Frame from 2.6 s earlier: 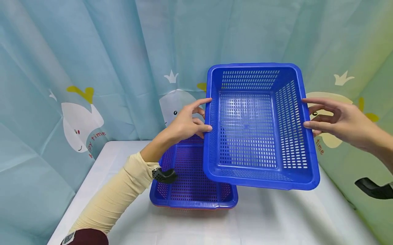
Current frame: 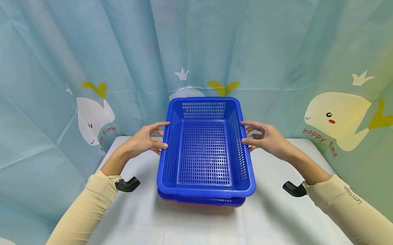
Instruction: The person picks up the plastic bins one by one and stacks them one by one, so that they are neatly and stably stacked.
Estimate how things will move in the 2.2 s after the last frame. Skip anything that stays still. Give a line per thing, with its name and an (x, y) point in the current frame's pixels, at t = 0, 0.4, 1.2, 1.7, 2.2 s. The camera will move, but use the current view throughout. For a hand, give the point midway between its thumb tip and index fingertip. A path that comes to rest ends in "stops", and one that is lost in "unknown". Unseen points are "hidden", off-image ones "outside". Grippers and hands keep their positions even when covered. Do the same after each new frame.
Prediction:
blue plastic basket: (205, 148) (204, 152) (202, 160) stops
left hand: (176, 135) (177, 139) (179, 145) stops
right hand: (248, 133) (245, 138) (243, 146) stops

